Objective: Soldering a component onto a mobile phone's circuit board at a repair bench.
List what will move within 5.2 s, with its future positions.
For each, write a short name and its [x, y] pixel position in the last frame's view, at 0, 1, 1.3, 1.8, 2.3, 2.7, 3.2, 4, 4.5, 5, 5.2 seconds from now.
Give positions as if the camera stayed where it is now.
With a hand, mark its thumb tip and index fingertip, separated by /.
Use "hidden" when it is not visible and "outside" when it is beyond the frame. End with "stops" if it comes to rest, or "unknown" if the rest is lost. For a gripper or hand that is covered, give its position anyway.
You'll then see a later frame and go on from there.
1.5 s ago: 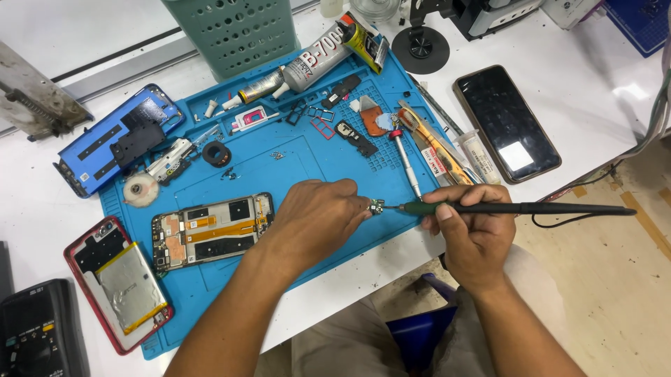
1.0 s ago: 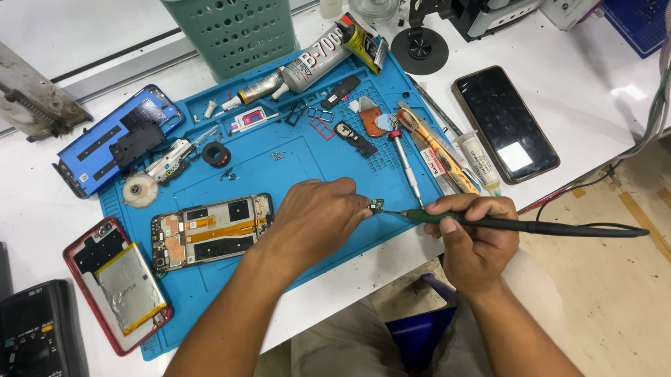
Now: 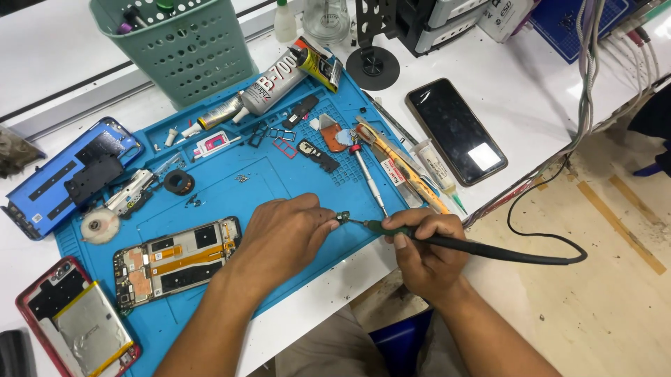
black soldering iron with green grip: [449, 242] [443, 247] [442, 246] [445, 241] [438, 242] [432, 255] [432, 259] [431, 262] [439, 265] [441, 259] [441, 260]
right hand: [402, 231]/[422, 234] [404, 236]/[428, 242] [402, 236]/[426, 241] [397, 233]/[420, 237] [390, 239]/[415, 233] [388, 246]/[413, 255] [387, 248]/[413, 261] [386, 249]/[411, 261] [394, 243]/[415, 257] stops

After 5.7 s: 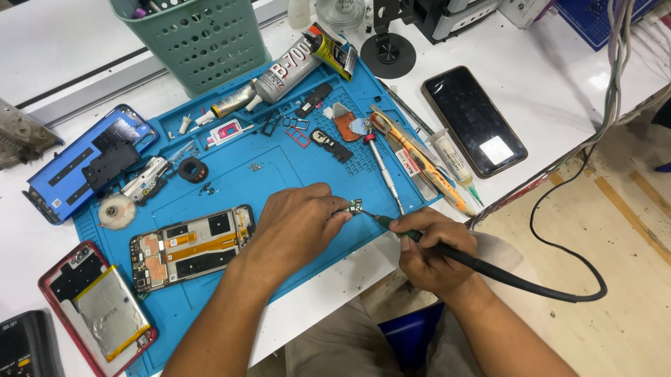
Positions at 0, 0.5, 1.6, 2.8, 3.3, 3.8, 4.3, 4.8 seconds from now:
black soldering iron with green grip: [451, 252] [451, 254] [457, 246] [463, 234] [463, 239] [459, 245] [460, 246] [463, 241]
right hand: [403, 233]/[426, 244] [402, 232]/[424, 245] [407, 227]/[429, 236] [413, 219]/[435, 226] [411, 223]/[435, 228] [408, 226]/[433, 234] [411, 225]/[435, 235] [415, 225]/[439, 235]

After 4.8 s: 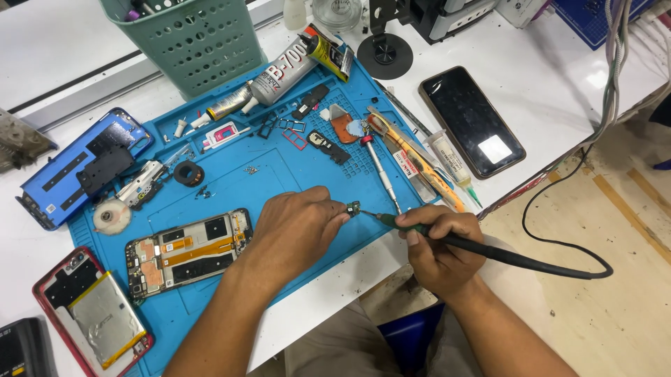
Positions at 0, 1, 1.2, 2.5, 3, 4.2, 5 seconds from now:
black soldering iron with green grip: [461, 243] [453, 249] [453, 250] [458, 254] [458, 253] [443, 266] [451, 264]
right hand: [413, 227]/[437, 237] [405, 232]/[427, 238] [404, 231]/[427, 240] [403, 240]/[428, 242] [402, 239]/[427, 247] [395, 247]/[419, 258] [402, 245]/[430, 256]

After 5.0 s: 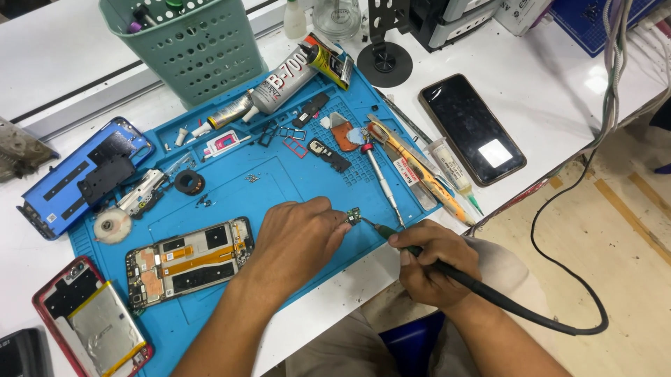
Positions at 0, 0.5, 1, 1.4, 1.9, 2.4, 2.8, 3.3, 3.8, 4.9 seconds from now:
black soldering iron with green grip: [451, 272] [449, 274] [440, 280] [440, 263] [452, 255] [464, 257] [474, 247] [477, 251] stops
left hand: [344, 227]/[341, 227] [341, 226]/[342, 226] [343, 224]/[338, 231] [346, 236]/[337, 231] [346, 237]/[342, 205] [345, 238]/[342, 208] [348, 238]/[337, 215] [347, 240]/[336, 227] stops
right hand: [402, 253]/[429, 264] [399, 249]/[420, 267] [398, 254]/[419, 278] [398, 252]/[420, 264] [407, 247]/[433, 250] [419, 247]/[447, 251] [431, 242]/[455, 242] stops

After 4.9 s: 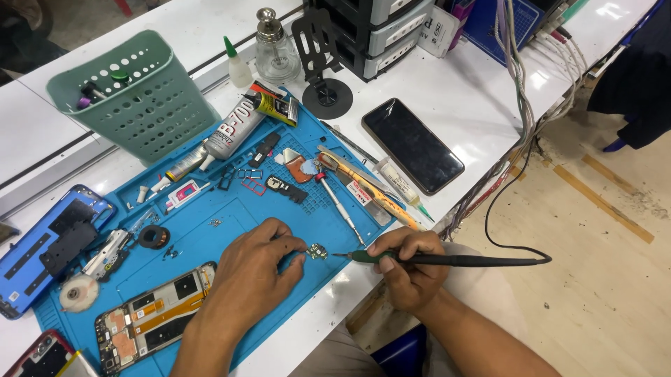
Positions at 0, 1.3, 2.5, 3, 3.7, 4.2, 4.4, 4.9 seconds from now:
black soldering iron with green grip: [426, 259] [423, 257] [410, 260] [409, 258] [410, 266] stops
left hand: [303, 260]/[303, 252] [298, 262]/[308, 224] [310, 269]/[304, 248] [311, 269]/[303, 250] stops
right hand: [386, 259]/[407, 255] [385, 252]/[410, 252] [363, 255]/[381, 254] [363, 256]/[381, 254] [359, 262]/[377, 262] stops

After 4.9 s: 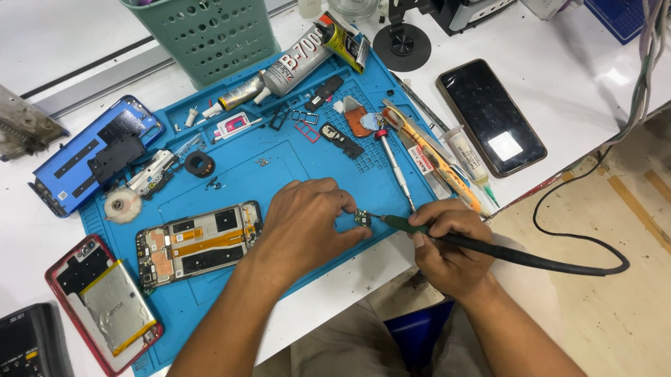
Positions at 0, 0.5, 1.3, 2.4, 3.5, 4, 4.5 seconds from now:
black soldering iron with green grip: [472, 244] [472, 248] [476, 230] [475, 239] [469, 244] [469, 246] [467, 249]
left hand: [358, 231]/[350, 211] [358, 231]/[350, 211] [362, 233]/[344, 215] [361, 233]/[340, 222] [354, 230]/[348, 213] stops

